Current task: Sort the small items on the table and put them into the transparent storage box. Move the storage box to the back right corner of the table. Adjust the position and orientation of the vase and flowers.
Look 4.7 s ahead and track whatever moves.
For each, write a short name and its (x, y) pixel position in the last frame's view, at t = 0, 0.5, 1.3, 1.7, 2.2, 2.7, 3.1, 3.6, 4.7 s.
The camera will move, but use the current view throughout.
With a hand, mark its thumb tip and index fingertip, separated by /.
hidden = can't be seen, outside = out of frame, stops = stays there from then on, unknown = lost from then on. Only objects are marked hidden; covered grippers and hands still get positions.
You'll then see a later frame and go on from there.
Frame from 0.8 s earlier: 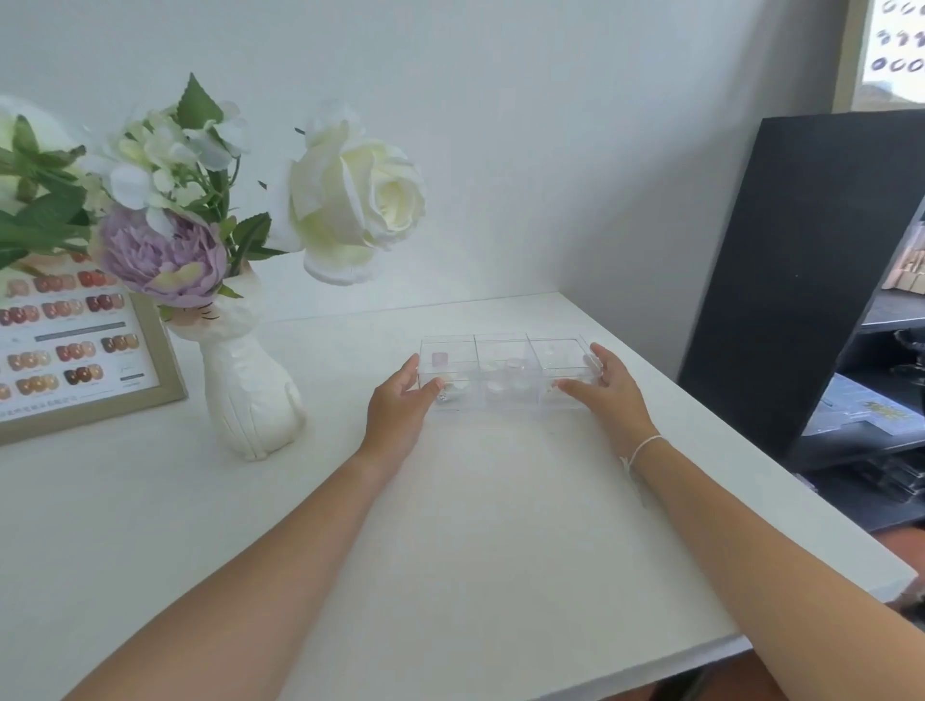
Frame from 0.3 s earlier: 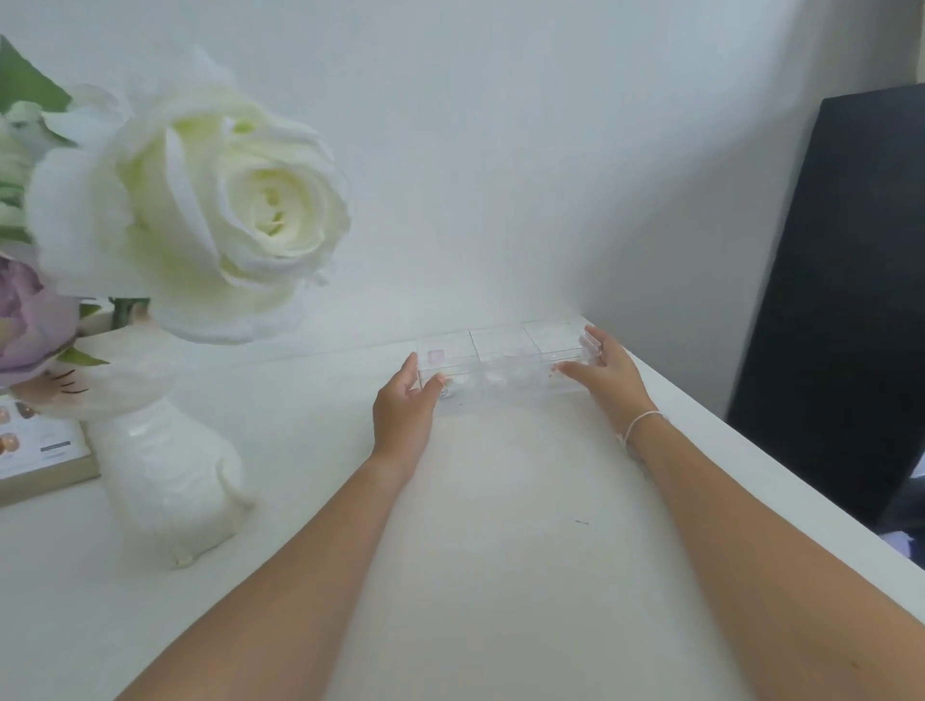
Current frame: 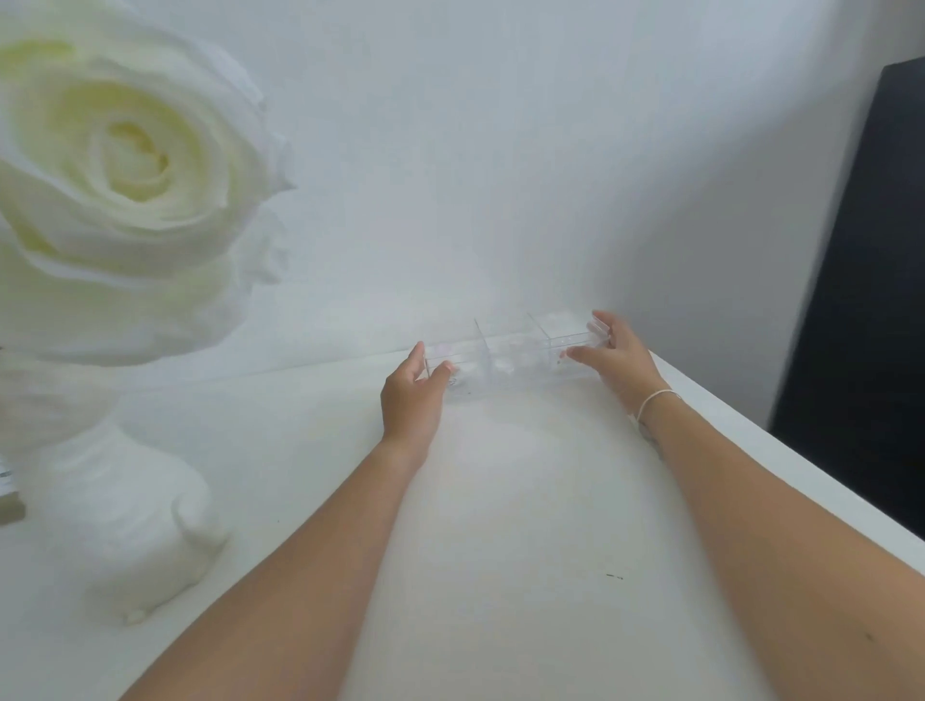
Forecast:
white cat-shaped vase with flowers: (98, 499) (98, 499) (98, 499) (98, 499) (98, 499) (98, 499) (107, 500) (185, 447) (274, 359)
large white rose: (123, 181) (123, 181) (123, 181) (123, 181) (123, 181) (123, 181) (250, 160) (368, 143) (436, 156)
white rose with green-tinged petals: hidden hidden hidden outside outside outside outside outside (0, 215)
small white rose: outside outside outside outside outside outside outside outside (68, 149)
left hand: (451, 364)/(429, 366) (449, 359)/(441, 369) (450, 378)/(420, 354) (380, 471)/(369, 423) outside (0, 567)/(22, 485) (58, 546)/(93, 472) (155, 484)/(170, 426) (264, 382)/(266, 349)
right hand: (566, 348)/(591, 309) (561, 344)/(583, 308) (590, 350)/(622, 314) (540, 440)/(558, 382) (229, 657)/(271, 533) (75, 597)/(176, 470) (88, 567)/(169, 464) (184, 504)/(235, 421) (284, 393)/(307, 345)

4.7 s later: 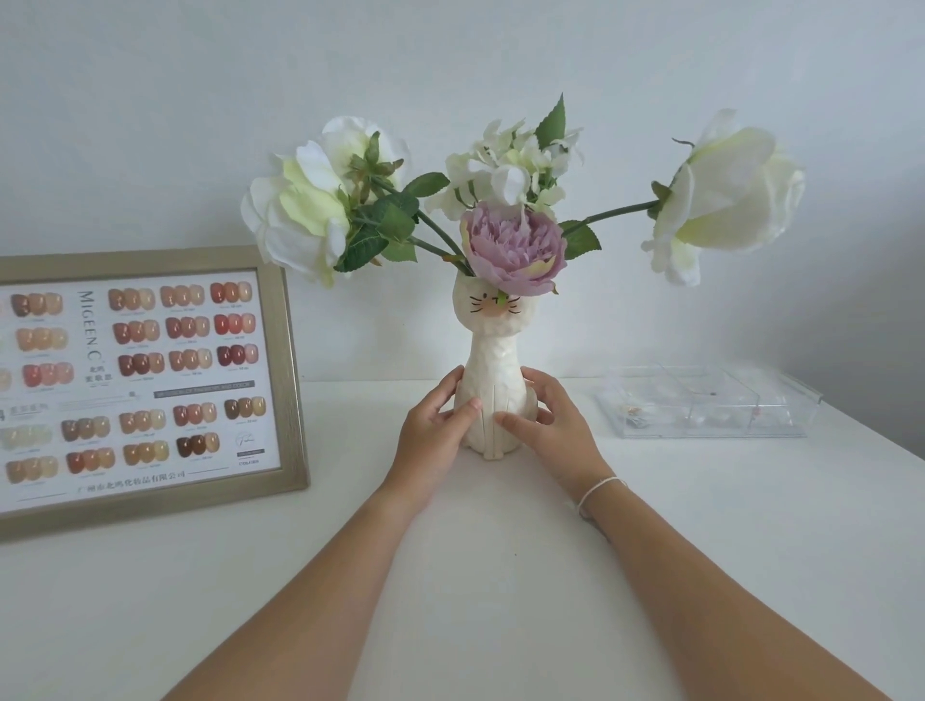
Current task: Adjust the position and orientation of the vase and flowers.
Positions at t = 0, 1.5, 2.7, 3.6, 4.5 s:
large white rose: (726, 195) (718, 197) (593, 254) stops
white rose with green-tinged petals: (296, 211) (294, 219) (396, 192) (397, 219) (403, 217)
small white rose: (363, 155) (343, 143) (343, 143) (366, 157) (417, 158)
left hand: (479, 401)/(474, 365) (323, 293)/(275, 282) (403, 240)/(399, 207) (347, 125)/(330, 130) (400, 94)/(431, 136)
right hand: (494, 414)/(515, 367) (538, 387)/(572, 343) (618, 224)/(635, 193) (609, 227)/(656, 161) (586, 241)/(645, 165)

